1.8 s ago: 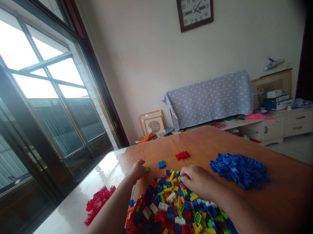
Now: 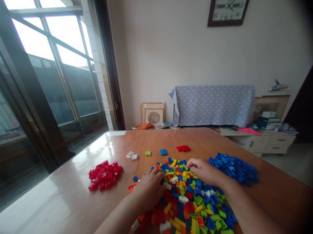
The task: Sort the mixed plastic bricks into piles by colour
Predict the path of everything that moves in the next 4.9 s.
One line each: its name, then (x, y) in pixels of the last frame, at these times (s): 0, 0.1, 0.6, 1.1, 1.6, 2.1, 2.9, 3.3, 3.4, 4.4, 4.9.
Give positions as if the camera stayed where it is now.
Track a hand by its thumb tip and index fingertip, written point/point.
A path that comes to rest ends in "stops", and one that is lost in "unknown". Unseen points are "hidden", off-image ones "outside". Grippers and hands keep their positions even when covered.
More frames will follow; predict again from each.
left hand: (165, 188)/(168, 179) (165, 187)/(168, 179) (166, 189)/(168, 181) (165, 189)/(168, 181) (166, 189)/(167, 182) (165, 189)/(168, 183) (165, 180)/(166, 179) (162, 177)/(164, 178) stops
right hand: (192, 170)/(189, 170) (193, 169)/(190, 170) (188, 175)/(186, 175) (189, 171)/(190, 173) (183, 179)/(184, 178) (181, 172)/(182, 174) (176, 177)/(177, 177) (182, 183)/(181, 183) (181, 184)/(181, 184) (187, 188)/(182, 185) (184, 186)/(183, 186)

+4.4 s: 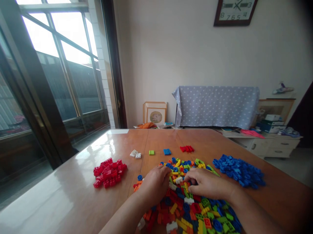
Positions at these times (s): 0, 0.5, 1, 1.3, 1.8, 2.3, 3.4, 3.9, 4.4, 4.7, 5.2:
small yellow bricks: hidden (187, 186) (176, 180) (176, 176) (173, 178) (175, 177) (176, 171) (177, 172) (176, 173) stops
left hand: (168, 177)/(172, 179) (167, 178)/(171, 179) (172, 184)/(176, 184) (173, 180)/(175, 181) (173, 184)/(173, 179) (175, 184)/(173, 181) (177, 175)/(176, 177) (180, 176)/(174, 177) (177, 178)/(175, 181) (175, 178)/(172, 183) (177, 182)/(174, 182)
right hand: (193, 189)/(188, 185) (190, 186)/(189, 186) (179, 182)/(179, 184) (176, 180)/(177, 180) (176, 183)/(172, 181) (176, 179)/(175, 181) (180, 175)/(179, 175) (179, 172)/(179, 175) (178, 173)/(179, 177) (178, 175)/(177, 178) (179, 172)/(179, 175)

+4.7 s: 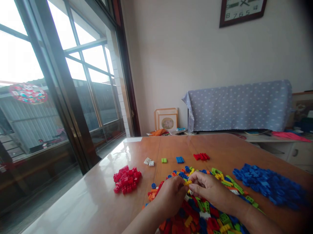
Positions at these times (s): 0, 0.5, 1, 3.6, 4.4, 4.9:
small yellow bricks: (188, 183) (188, 184) (187, 181) (176, 171) (178, 175) (184, 161)
left hand: (188, 188)/(185, 193) (190, 192)/(187, 192) (188, 187)/(187, 192) (178, 173)/(175, 181) (178, 178)/(178, 183) (173, 174)/(173, 171)
right hand: (190, 185)/(191, 188) (191, 182)/(192, 185) (190, 182)/(191, 184) (210, 151)/(210, 148) (181, 179)/(180, 179) (186, 163)/(186, 163)

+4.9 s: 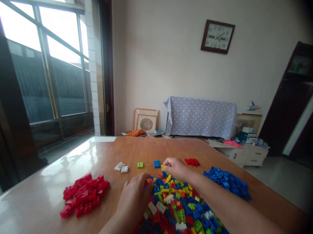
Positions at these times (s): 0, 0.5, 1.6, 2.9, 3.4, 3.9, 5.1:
small yellow bricks: (163, 167) (172, 161) (171, 164) (175, 163) (172, 164) (175, 164) (175, 164)
left hand: (151, 183)/(152, 180) (146, 179)/(148, 177) (140, 174)/(141, 176) (164, 213)/(161, 194) stops
right hand: (165, 169)/(165, 169) (173, 160)/(174, 158) (171, 166)/(174, 169) (177, 161)/(179, 161) (171, 164)/(174, 164) (174, 163)/(176, 162) (172, 231)/(158, 210)

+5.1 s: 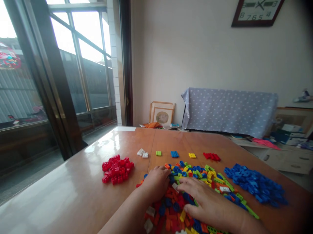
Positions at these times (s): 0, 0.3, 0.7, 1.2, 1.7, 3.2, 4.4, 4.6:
white brick: (175, 187) (180, 180) (183, 180) (183, 180) (183, 180) (186, 184) (147, 155) (146, 153)
right hand: (191, 210)/(177, 191) (191, 189)/(183, 185) (198, 176)/(197, 176) (194, 177)/(196, 184) (203, 168)/(202, 172) (191, 185)/(190, 188) (200, 172)/(196, 173) (200, 173)/(196, 174)

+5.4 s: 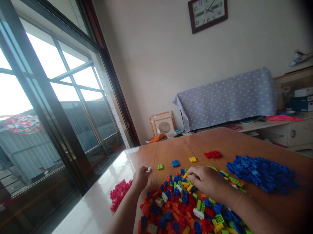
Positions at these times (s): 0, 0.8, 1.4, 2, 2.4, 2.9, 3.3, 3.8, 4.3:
red brick: hidden hidden hidden hidden hidden hidden (185, 199) (181, 193) (199, 154)
left hand: (146, 173)/(149, 171) (168, 188)/(169, 188) (177, 205)/(180, 194) (173, 201)/(179, 197) (173, 201)/(180, 197) (174, 201)/(180, 197) (179, 202)/(182, 196) (177, 196)/(180, 196) (173, 192)/(177, 194)
right hand: (191, 177)/(190, 179) (199, 207)/(194, 194) (195, 186)/(197, 187) (202, 203)/(196, 204) (200, 210)/(197, 208) (199, 210)/(199, 205) (190, 200)/(194, 199) (186, 194)/(186, 197) (201, 155)/(204, 157)

